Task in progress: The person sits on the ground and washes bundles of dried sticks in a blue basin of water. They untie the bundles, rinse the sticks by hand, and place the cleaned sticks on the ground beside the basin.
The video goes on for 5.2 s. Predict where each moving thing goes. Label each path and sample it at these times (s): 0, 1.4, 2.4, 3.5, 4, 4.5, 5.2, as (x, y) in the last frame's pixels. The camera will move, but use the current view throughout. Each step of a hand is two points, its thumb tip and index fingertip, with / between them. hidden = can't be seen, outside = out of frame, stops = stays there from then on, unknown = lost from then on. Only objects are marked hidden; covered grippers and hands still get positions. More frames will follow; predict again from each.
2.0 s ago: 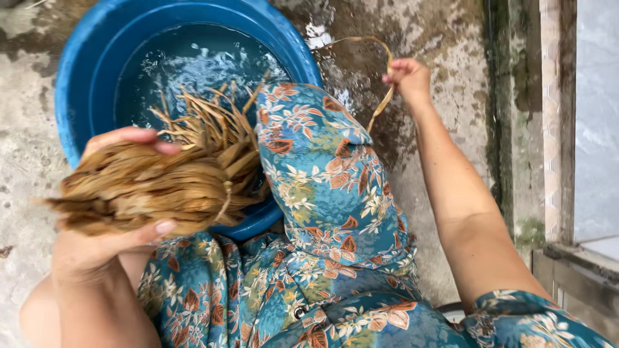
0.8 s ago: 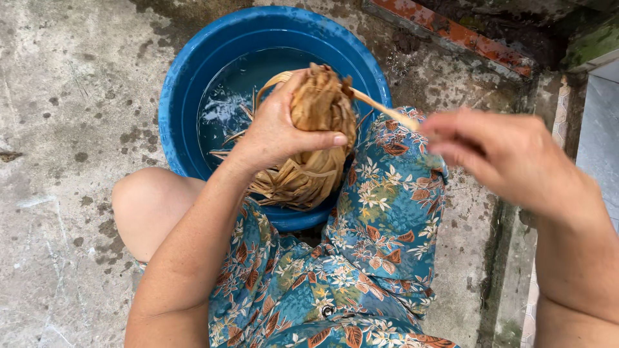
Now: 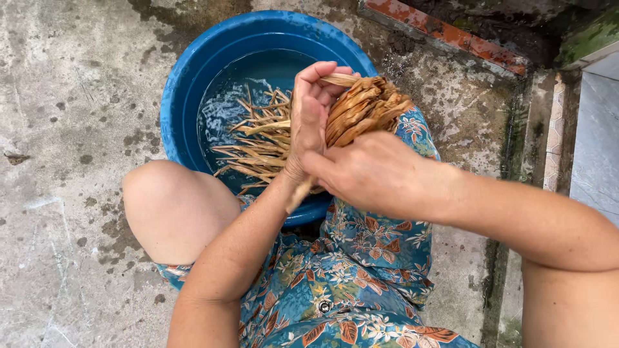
bundle of dried stalks: (334, 121) (333, 134) (310, 153) (287, 156) (283, 163) (274, 161) (285, 170)
dried tying strip: (308, 186) (325, 103) (291, 124) (236, 129) (225, 148) (284, 160) (331, 142)
left hand: (317, 98)/(335, 66) (314, 91)/(308, 79) (255, 95)/(235, 73) (227, 159)/(224, 126) (210, 158)/(222, 161) (273, 202)/(278, 198) (310, 143)/(284, 90)
right hand: (326, 182)/(322, 169) (300, 81)/(313, 74) (296, 66)/(301, 74) (258, 61)/(260, 66) (237, 59)/(217, 57) (227, 58)/(214, 64) (307, 102)/(285, 80)

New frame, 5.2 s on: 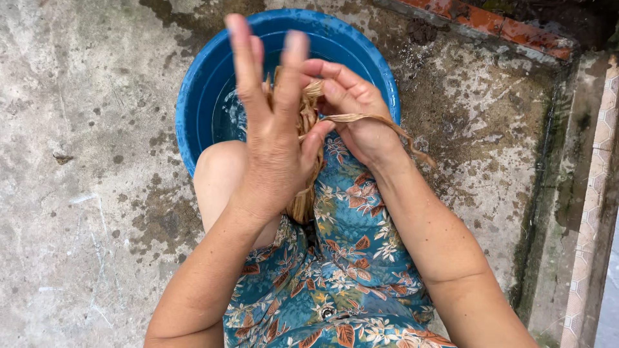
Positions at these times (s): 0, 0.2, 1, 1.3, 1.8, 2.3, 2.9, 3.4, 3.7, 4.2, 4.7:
bundle of dried stalks: (306, 145) (299, 157) (293, 173) (298, 184) (304, 197) (306, 199) (306, 199) (306, 198) (302, 197) (299, 189) (296, 188)
dried tying strip: (348, 118) (354, 118) (342, 165) (342, 173) (312, 162) (313, 165) (316, 165) (310, 164) (306, 167) (305, 167) (297, 182)
left hand: (329, 119)/(303, 67) (326, 131)/(250, 19) (290, 125)/(302, 127) (285, 128)/(291, 134) (312, 156)/(323, 155) (310, 148)/(311, 148) (320, 167)/(303, 154) (303, 162)/(294, 155) (310, 164)/(292, 159) (298, 173)/(290, 173) (280, 191)/(275, 189)
right hand: (326, 81)/(307, 62) (337, 134)/(315, 76) (360, 124)/(347, 106) (374, 116)/(370, 104) (298, 127)/(298, 117) (331, 148)/(338, 140) (340, 156)/(330, 150) (323, 157)/(323, 155) (328, 160)/(320, 144) (333, 162)/(321, 155) (342, 186)/(325, 175)

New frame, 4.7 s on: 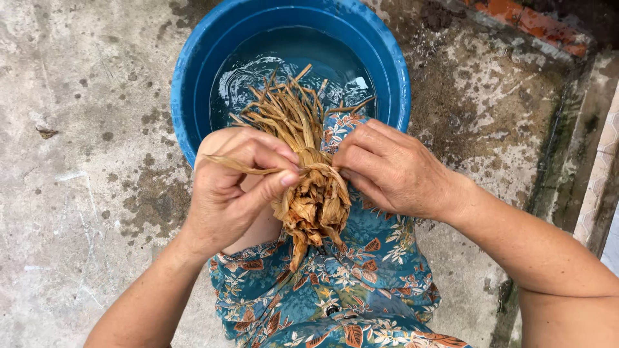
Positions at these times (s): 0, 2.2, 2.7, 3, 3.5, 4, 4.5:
bundle of dried stalks: (308, 174) (304, 87) (247, 12) outside outside outside outside
left hand: (294, 176)/(289, 174) (302, 62)/(291, 28) outside (220, 33)/outside outside outside (290, 44)/outside
right hand: (352, 173)/(337, 161) (350, 20)/outside (241, 80)/outside (245, 37)/outside (261, 46)/outside (253, 67)/outside outside

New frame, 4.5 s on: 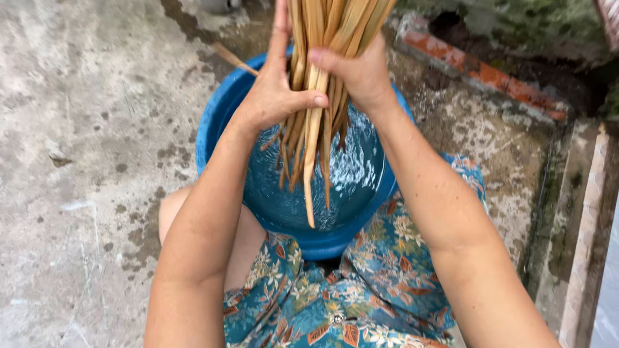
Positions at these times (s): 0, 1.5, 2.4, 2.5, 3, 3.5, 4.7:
bundle of dried stalks: (327, 58) (525, 57) (440, 71) (438, 69) (499, 11) outside outside
left hand: (334, 110)/outside (308, 112)/(306, 67) (305, 124)/(313, 98) (306, 120)/(312, 94) (311, 129)/(321, 101) (298, 129)/(308, 96) (290, 143)/(300, 113)
right hand: (314, 57)/(324, 23) (514, 55)/(568, 13) (442, 109)/(456, 92) (444, 114)/(461, 93) (485, 23)/(482, 18) outside outside

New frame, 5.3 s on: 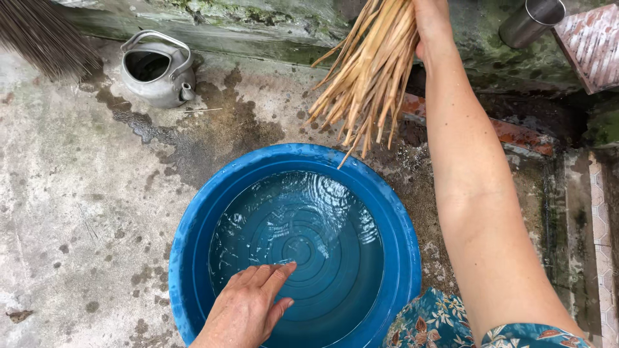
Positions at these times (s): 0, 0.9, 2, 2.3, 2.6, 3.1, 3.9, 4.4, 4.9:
left hand: (289, 305)/(292, 263) (302, 312)/(307, 272) (307, 325)/(311, 286) (308, 328)/(310, 290) (299, 322)/(296, 282) (335, 277)/(329, 250) outside outside unknown

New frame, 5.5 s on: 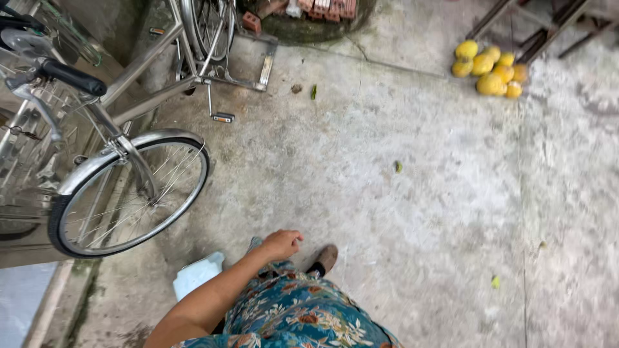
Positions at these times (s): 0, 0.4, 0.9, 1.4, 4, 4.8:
bundle of dried stalks: hidden hidden outside outside outside (350, 198)
left hand: (298, 247)/(301, 241) (339, 225)/(340, 216) (328, 184)/(327, 177) (302, 119)/(298, 112) (240, 49)/(231, 56) (385, 182)/(389, 200)
right hand: (384, 312)/(382, 307) (438, 267)/(434, 263) (402, 193)/(397, 194) (388, 130)/(384, 134) outside (293, 131)/(283, 152)

